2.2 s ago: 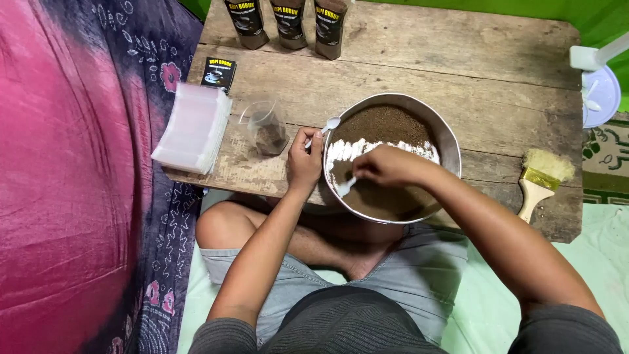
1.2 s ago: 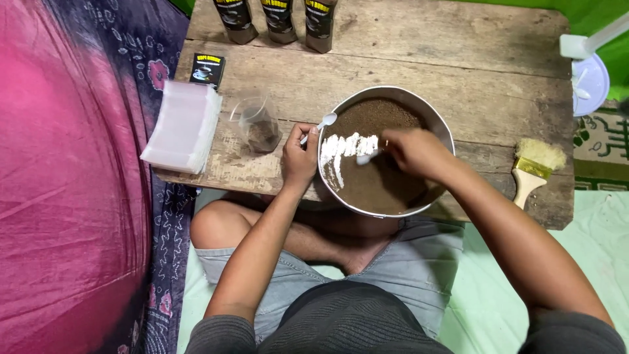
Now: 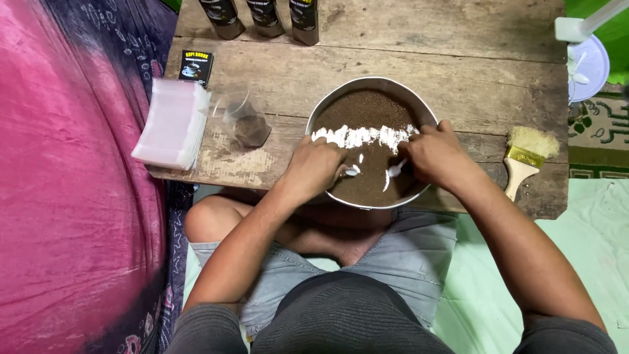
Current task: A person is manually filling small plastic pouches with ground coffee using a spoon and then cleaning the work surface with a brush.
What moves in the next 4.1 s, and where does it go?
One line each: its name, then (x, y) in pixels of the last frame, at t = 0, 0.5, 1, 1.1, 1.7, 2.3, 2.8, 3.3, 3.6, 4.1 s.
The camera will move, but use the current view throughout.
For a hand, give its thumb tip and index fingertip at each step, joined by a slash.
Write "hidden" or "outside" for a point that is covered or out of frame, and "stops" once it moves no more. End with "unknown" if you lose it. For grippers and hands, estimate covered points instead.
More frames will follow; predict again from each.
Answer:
clear plastic pouch of ground coffee: (245, 121) (245, 121) (245, 121) (245, 121) (254, 119) (292, 137) (320, 162) (293, 152) (267, 155) (280, 182)
small white plastic spoon: (398, 167) (376, 188) (385, 176) (388, 176) (394, 172) (393, 167) (386, 158) (375, 154) (384, 166) (382, 164)
small white plastic spoon: (349, 171) (340, 184) (336, 176) stops
left hand: (341, 169)/(339, 164) (336, 179)/(333, 170) (267, 149)/(271, 140) (240, 138)/(216, 120) (271, 125)/(262, 75) (307, 149)/(302, 108) (331, 179)/(327, 139) (317, 169)/(298, 126) (277, 154)/(260, 120) (298, 187)/(279, 152)
right hand: (416, 159)/(409, 159) (393, 186)/(385, 189) (399, 171)/(397, 172) (402, 173)/(401, 174) (407, 169)/(405, 171) (408, 164)/(403, 166) (404, 156)/(394, 159) (399, 156)/(390, 153) (401, 168)/(394, 166) (399, 164)/(393, 164)

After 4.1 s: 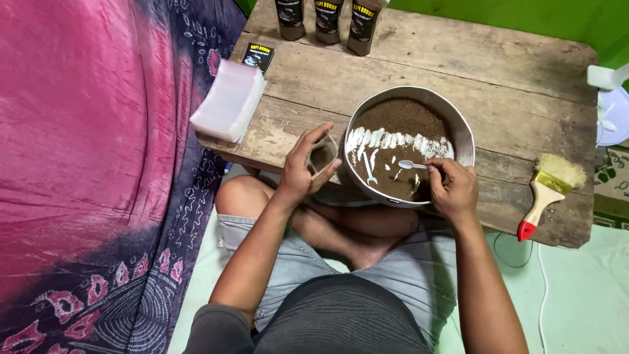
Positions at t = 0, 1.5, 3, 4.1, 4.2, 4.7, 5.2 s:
clear plastic pouch of ground coffee: (322, 157) (329, 218) (367, 222) (339, 222) (333, 222) (355, 204) (309, 177)
small white plastic spoon: (414, 165) (413, 188) stops
left hand: (340, 162)/(331, 126) (350, 238)/(353, 210) (352, 235)/(337, 235) (345, 223)/(321, 160) (336, 215)/(328, 159) (364, 238)/(356, 198) (317, 197)/(327, 136)
right hand: (431, 167)/(425, 165) (335, 252)/(351, 245) (360, 253)/(354, 208) (349, 261)/(358, 206) (340, 264)/(346, 215) (343, 243)/(354, 220) (417, 185)/(417, 173)

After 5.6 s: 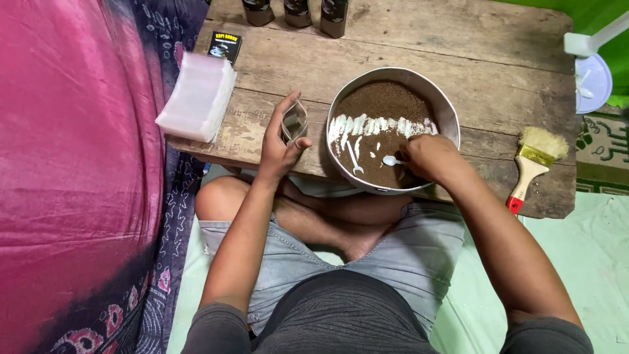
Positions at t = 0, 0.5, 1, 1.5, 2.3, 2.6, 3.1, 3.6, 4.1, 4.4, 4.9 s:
clear plastic pouch of ground coffee: (294, 124) (300, 117) (322, 137) (339, 144) (277, 118) (290, 134) (302, 130) (290, 126) stops
small white plastic spoon: (396, 161) (401, 150) (397, 158) (397, 125) (396, 134) (407, 145) stops
left hand: (311, 144)/(295, 90) (309, 145)/(299, 89) (345, 170)/(335, 109) (353, 167)/(349, 120) (280, 117)/(268, 72) (308, 131)/(295, 101) (320, 158)/(307, 132) (306, 147)/(291, 129) (305, 145)/(287, 132) (308, 150)/(289, 136) (306, 141)/(285, 134)
right hand: (408, 166)/(414, 157) (410, 148)/(407, 150) (407, 152)/(407, 155) (412, 123)/(410, 126) (410, 126)/(412, 128) (421, 145)/(420, 142) stops

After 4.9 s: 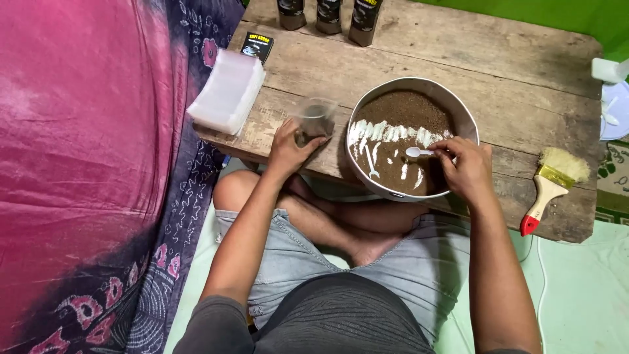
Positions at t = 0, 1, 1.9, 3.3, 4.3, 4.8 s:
clear plastic pouch of ground coffee: (316, 121) (315, 117) (323, 124) (354, 147) (317, 120) (321, 121)
small white plastic spoon: (421, 152) (422, 151) (412, 156) (374, 138) (415, 161) (412, 162)
left hand: (326, 141)/(306, 132) (322, 145)/(303, 130) (337, 132)/(343, 86) (362, 163)/(365, 127) (325, 144)/(315, 123) (329, 145)/(315, 130)
right hand: (436, 153)/(434, 152) (437, 152)/(435, 151) (426, 150)/(424, 150) (374, 121)/(366, 129) (430, 160)/(428, 157) (428, 162)/(426, 157)

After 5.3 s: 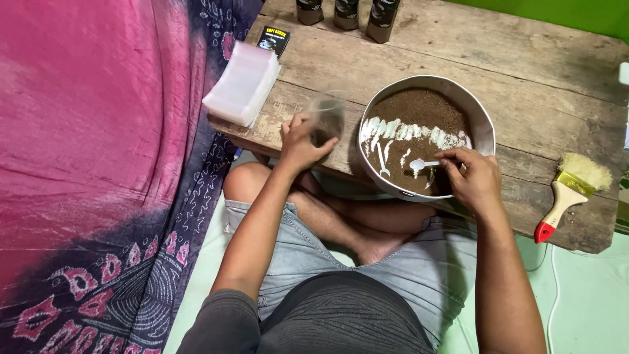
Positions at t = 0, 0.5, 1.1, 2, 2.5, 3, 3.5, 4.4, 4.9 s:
clear plastic pouch of ground coffee: (326, 120) (331, 120) (324, 116) (327, 116) (316, 110) (330, 113) (342, 121) (367, 144) (375, 148)
small white plastic spoon: (426, 164) (424, 165) (424, 163) (424, 164) (424, 164) (425, 164) (427, 166) (434, 170) (396, 136)
left hand: (337, 143)/(321, 128) (338, 146)/(324, 133) (333, 139)/(316, 129) (335, 140)/(321, 127) (331, 135)/(318, 126) (337, 142)/(324, 124) (360, 140)/(357, 94) (381, 160)/(388, 125) (386, 166)/(389, 130)
right hand: (443, 163)/(440, 160) (442, 165)/(439, 162) (442, 163)/(439, 160) (442, 164)/(439, 160) (444, 164)/(440, 161) (443, 163)/(440, 160) (440, 160)/(434, 158) (449, 165)/(442, 166) (410, 127)/(404, 133)

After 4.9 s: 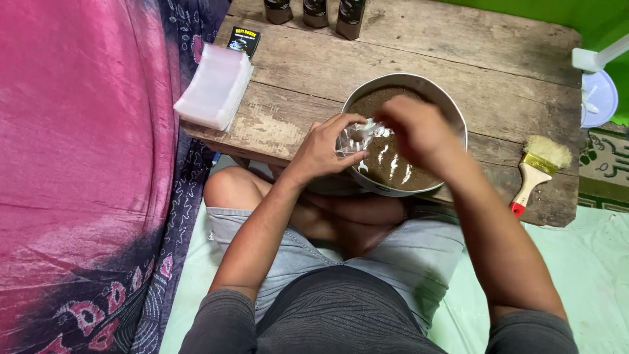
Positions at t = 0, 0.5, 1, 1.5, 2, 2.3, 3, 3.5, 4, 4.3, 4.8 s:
clear plastic pouch of ground coffee: (354, 139) (315, 115) (313, 108) (305, 109) (305, 105) (302, 100) (303, 100) (308, 109) (330, 114) (337, 116) (346, 131)
small white plastic spoon: (372, 126) (422, 142) (415, 153) (412, 153) (413, 155) (412, 156) (413, 155) (407, 164) (387, 139) (389, 164) (397, 134)
left hand: (366, 156)/(366, 121) (331, 135)/(322, 102) (318, 138)/(303, 124) (317, 130)/(301, 119) (313, 133)/(298, 116) (315, 129)/(296, 118) (311, 130)/(297, 115) (315, 138)/(303, 108) (346, 135)/(346, 79) (352, 134)/(356, 97) (352, 146)/(360, 112)
right hand: (386, 116)/(380, 122) (440, 143)/(434, 141) (431, 153)/(426, 151) (428, 154)/(423, 152) (428, 154)/(423, 153) (428, 155)/(421, 153) (428, 155)/(422, 154) (425, 163)/(419, 157) (396, 133)/(395, 135) (399, 158)/(395, 163) (408, 130)/(407, 133)

